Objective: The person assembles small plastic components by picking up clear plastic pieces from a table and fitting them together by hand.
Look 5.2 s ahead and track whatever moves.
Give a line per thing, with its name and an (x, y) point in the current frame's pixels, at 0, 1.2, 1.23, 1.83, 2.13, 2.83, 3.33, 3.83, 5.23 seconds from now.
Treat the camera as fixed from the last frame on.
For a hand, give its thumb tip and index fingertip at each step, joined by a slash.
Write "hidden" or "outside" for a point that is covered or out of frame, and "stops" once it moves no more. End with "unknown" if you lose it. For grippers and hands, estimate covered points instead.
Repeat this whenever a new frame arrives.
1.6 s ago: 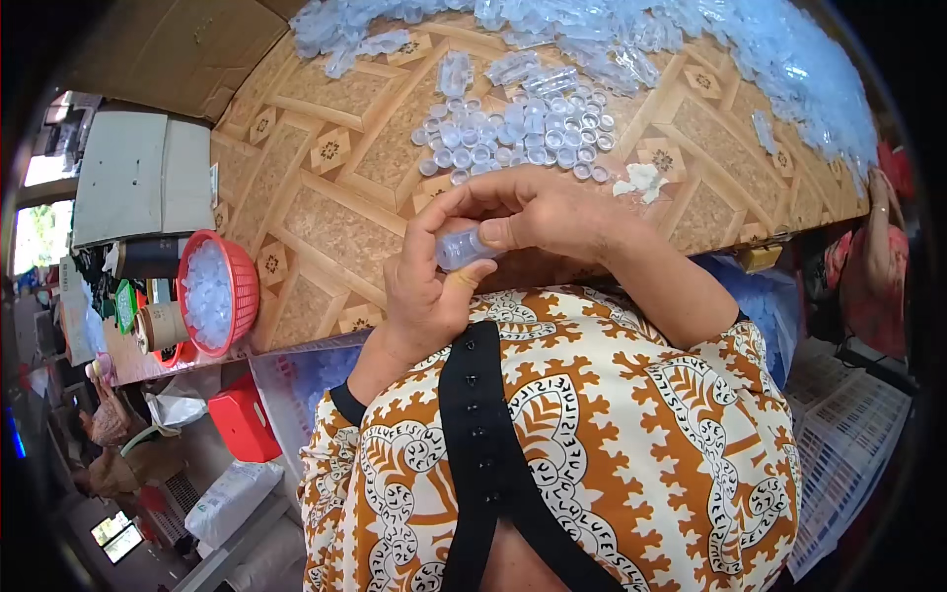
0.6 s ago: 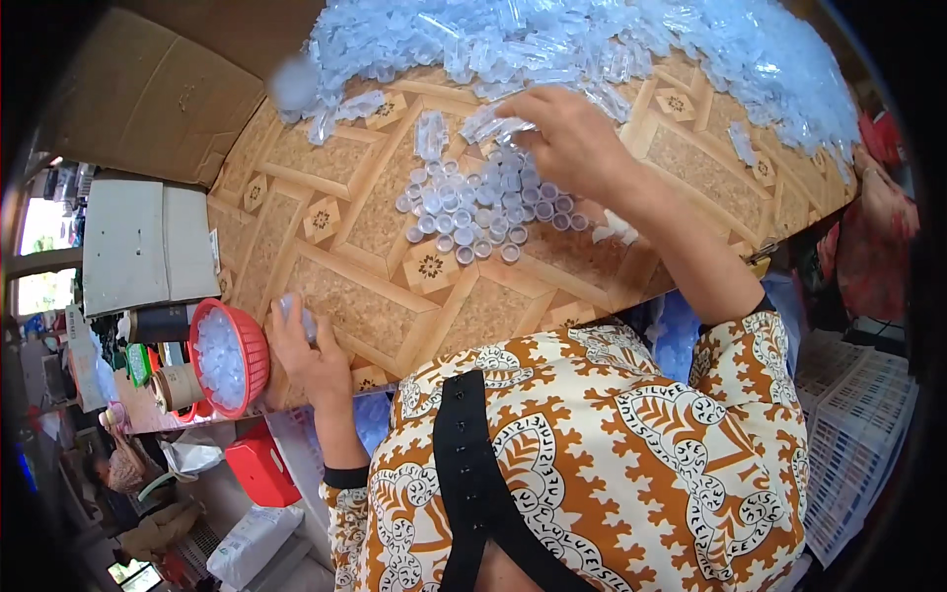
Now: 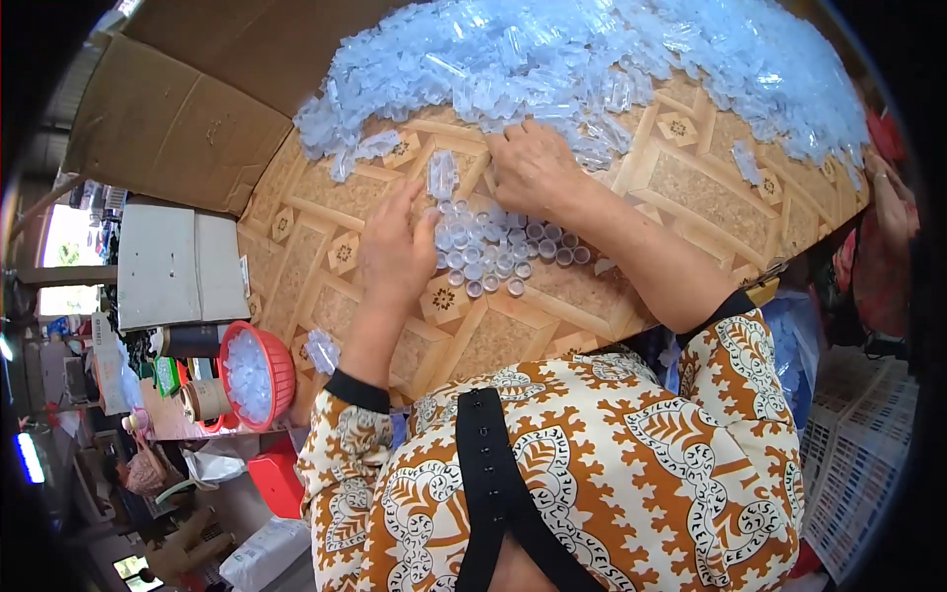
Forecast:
clear plastic half shell: (442, 175) (437, 160) (437, 159) (417, 167) (437, 166) (441, 170) (447, 173) (457, 177) (458, 185)
clear plastic half shell: hidden (466, 166) (467, 165) (485, 166) stops
clear plastic half shell with hole: hidden hidden hidden hidden hidden hidden (527, 110) (510, 129) (512, 147)
left hand: (431, 219)/(419, 184) (420, 154)/(417, 140) (426, 154)/(419, 139) (430, 170)/(407, 153) (452, 179)/(422, 147) (457, 193)/(420, 149) (464, 199)/(427, 149) (473, 205)/(437, 156) (487, 207)/(431, 158)
right hand: (511, 174)/(504, 151) (486, 176)/(453, 133) (484, 178)/(452, 135) (493, 169)/(473, 135) (536, 115)/(523, 90) (539, 125)/(523, 97) (529, 116)/(515, 93) (521, 111)/(522, 108) (528, 138)/(525, 124)

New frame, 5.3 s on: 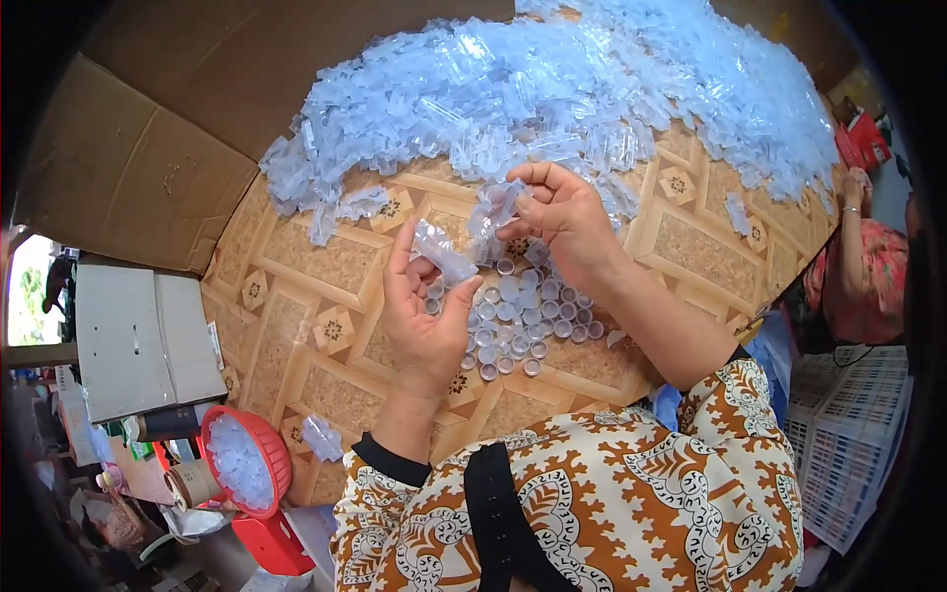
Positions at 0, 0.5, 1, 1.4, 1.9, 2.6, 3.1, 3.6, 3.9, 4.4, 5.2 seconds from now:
clear plastic half shell: (442, 253) (453, 258) (457, 271) (440, 318) (450, 350) (456, 347) (460, 346) (462, 338) (449, 340) (422, 351) (430, 368)
clear plastic half shell with hole: (497, 207) (483, 217) (467, 266) (449, 311) (453, 348) (459, 347) (463, 346) (463, 338) (449, 340) (422, 351) (430, 368)
left hand: (478, 278)/(412, 223) (483, 286)/(415, 228) (478, 308)/(423, 240) (470, 367)/(397, 296) (478, 396)/(415, 334) (482, 394)/(430, 343) (480, 394)/(438, 342) (481, 385)/(437, 319) (488, 379)/(435, 313) (446, 368)/(412, 338) (451, 362)/(409, 334)
right hand: (516, 199)/(509, 180) (509, 231)/(502, 196) (498, 310)/(461, 210) (482, 377)/(432, 269) (486, 405)/(441, 321) (496, 405)/(457, 320) (498, 405)/(456, 326) (486, 391)/(464, 320) (467, 371)/(462, 319) (440, 257)/(408, 248) (429, 374)/(418, 365)

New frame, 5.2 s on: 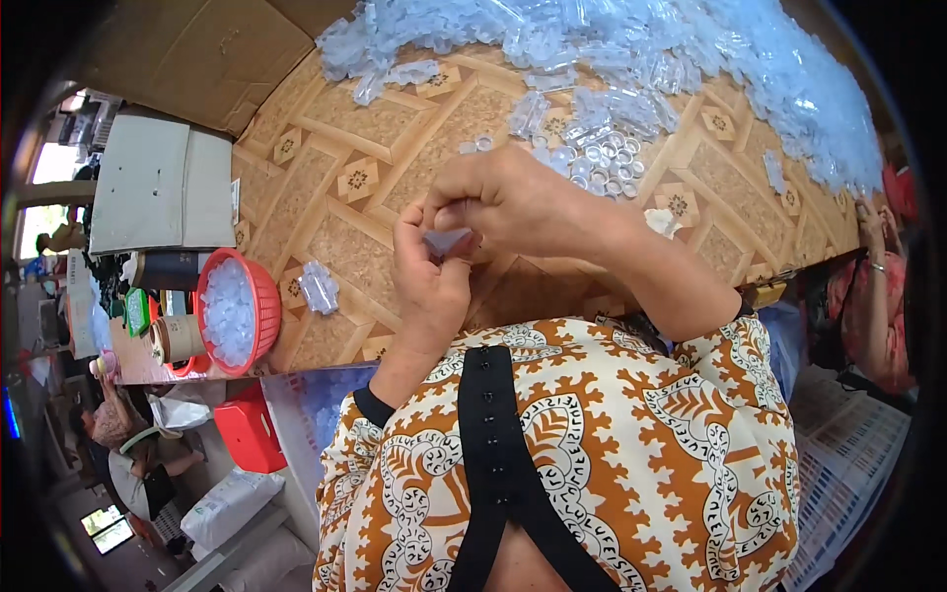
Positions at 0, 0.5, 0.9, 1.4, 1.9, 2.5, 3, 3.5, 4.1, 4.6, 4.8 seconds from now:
clear plastic half shell: (445, 241) (446, 245) (448, 247) (466, 248) (456, 232) (461, 235) (379, 271) (301, 310) stops
clear plastic half shell: (527, 114) (527, 114) (527, 114) (527, 114) (527, 114) (527, 114) (527, 114) (524, 119) (546, 80) (528, 87) (529, 91)
clear plastic half shell with hole: (445, 241) (446, 245) (448, 247) (466, 248) (456, 232) (461, 235) (379, 271) (301, 310) stops
clear plastic half shell: (413, 73) (413, 73) (413, 73) (413, 73) (413, 73) (413, 73) (413, 73) (413, 73) (419, 79) (441, 111) (447, 112)
clear plastic half shell: (370, 86) (370, 86) (370, 86) (370, 86) (370, 86) (370, 86) (370, 86) (370, 86) (393, 85) (412, 85) (413, 87)
left hand: (469, 237)/(433, 200) (472, 243)/(438, 206) (473, 249)/(439, 204) (486, 253)/(445, 196) (488, 234)/(437, 166) (490, 238)/(443, 188) (346, 280)/(335, 251) (417, 226)/(411, 195) (416, 96)/(399, 66) (409, 124)/(416, 94) (434, 135)/(420, 105)
right hand: (444, 222)/(436, 215) (456, 233)/(449, 226) (453, 229)/(456, 213) (456, 241)/(459, 223) (444, 210)/(423, 194) (457, 185)/(440, 177) (573, 76)/(545, 53) (538, 132)/(523, 105) (542, 102)/(531, 63) (516, 112)/(512, 71) (518, 116)/(510, 76)

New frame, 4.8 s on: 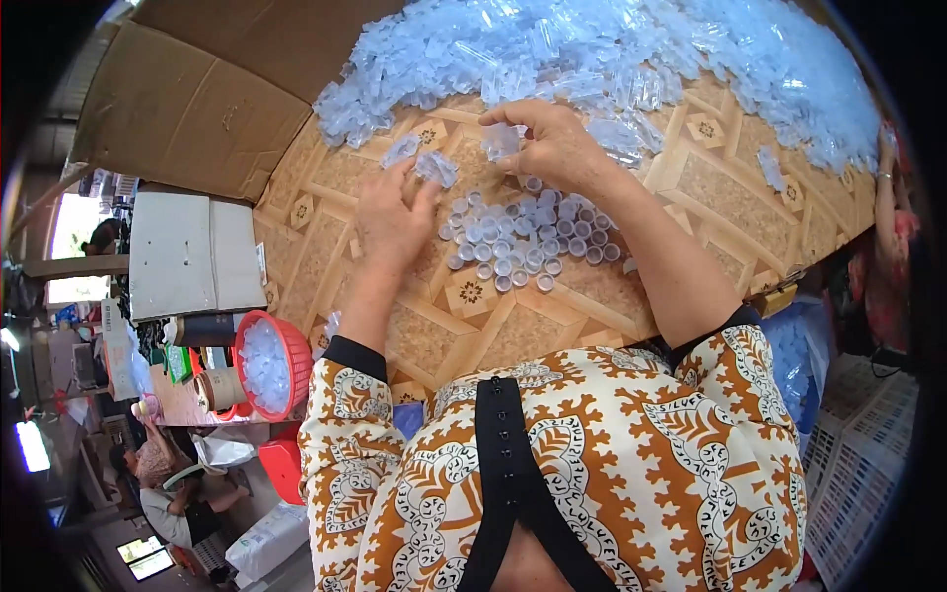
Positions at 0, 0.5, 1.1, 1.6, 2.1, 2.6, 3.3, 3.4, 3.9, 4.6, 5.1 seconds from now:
clear plastic half shell: (502, 142) (488, 143) (487, 155) (490, 159) (493, 129) (470, 137) (465, 150) (462, 158) (457, 166) stops
clear plastic half shell: (435, 169) (439, 165) (413, 162) stops
clear plastic half shell: (400, 151) (400, 151) (396, 148) (403, 148) (428, 146) (442, 141) (448, 160) (453, 161) (450, 168) stops
left hand: (429, 189)/(411, 162) (448, 191)/(423, 151) (385, 186)/(372, 145) (397, 172)/(392, 155) (396, 153)/(408, 143) (418, 139)/(420, 130) (470, 188)/(433, 135) (473, 195)/(434, 134) (466, 204)/(425, 141) (466, 205)/(422, 145) (463, 211)/(424, 154)
right hand: (502, 163)/(488, 123) (498, 173)/(466, 118) (498, 180)/(468, 130) (495, 187)/(472, 134) (504, 158)/(487, 113) (485, 163)/(466, 119) (482, 181)/(461, 133) (476, 188)/(458, 133) (473, 206)/(452, 148) (477, 202)/(457, 141) (477, 211)/(456, 151)

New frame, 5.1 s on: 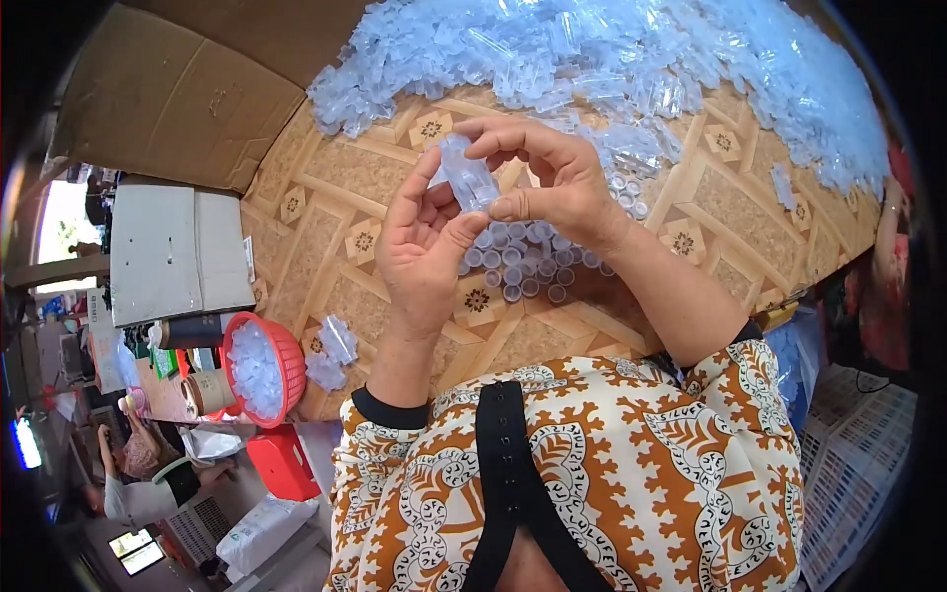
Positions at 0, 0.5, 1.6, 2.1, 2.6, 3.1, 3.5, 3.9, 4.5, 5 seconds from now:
clear plastic half shell: (471, 173) (470, 176) (469, 177) (466, 179) (467, 185) (466, 188) (463, 190) (464, 187) (458, 196) (447, 210)
clear plastic half shell: (466, 176) (465, 179) (465, 180) (462, 182) (462, 187) (463, 190) (461, 191) (461, 188) (456, 196) (447, 210)
left hand: (479, 216)/(437, 151) (478, 219)/(440, 153) (478, 220)/(438, 158) (478, 223)/(438, 162) (479, 228)/(438, 168) (477, 230)/(441, 170) (473, 231)/(438, 171) (473, 227)/(438, 170) (479, 218)/(443, 167) (460, 221)/(440, 181)
right hand: (496, 220)/(475, 151) (493, 221)/(473, 160) (495, 221)/(472, 159) (495, 221)/(471, 161) (493, 229)/(466, 159) (491, 229)/(465, 159) (491, 230)/(462, 162) (483, 233)/(462, 164) (466, 223)/(467, 169) (481, 184)/(461, 169)

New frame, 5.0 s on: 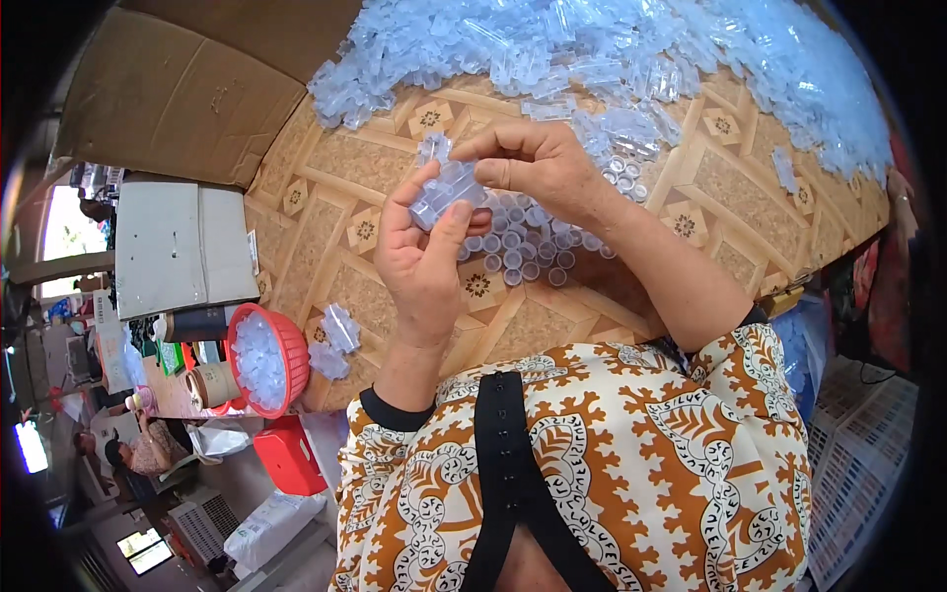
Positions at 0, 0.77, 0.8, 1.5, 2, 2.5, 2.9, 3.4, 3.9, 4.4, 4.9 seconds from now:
clear plastic half shell: (447, 194) (458, 191) (459, 191) (386, 242) (441, 239) (452, 252) (441, 255) (408, 226) hidden hidden hidden
clear plastic half shell: (447, 194) (458, 191) (459, 191) (386, 242) (441, 239) (452, 252) (441, 255) (408, 226) hidden hidden hidden
left hand: (460, 204)/(440, 166) (472, 207)/(446, 170) (470, 207)/(446, 172) (367, 249)/(365, 231) (422, 245)/(413, 220) (433, 251)/(430, 225) (442, 256)/(427, 224) (410, 242)/(394, 217) (334, 454)/(320, 440) (410, 264)/(397, 239) (449, 169)/(434, 139)
right hand: (480, 169)/(460, 154) (474, 183)/(475, 174) (474, 182)/(474, 174) (471, 265)/(461, 254) (456, 216)/(431, 207) (469, 243)/(448, 227) (468, 258)/(439, 238) (458, 230)/(433, 201) (456, 230)/(439, 220) (492, 145)/(476, 134) (515, 117)/(504, 100)

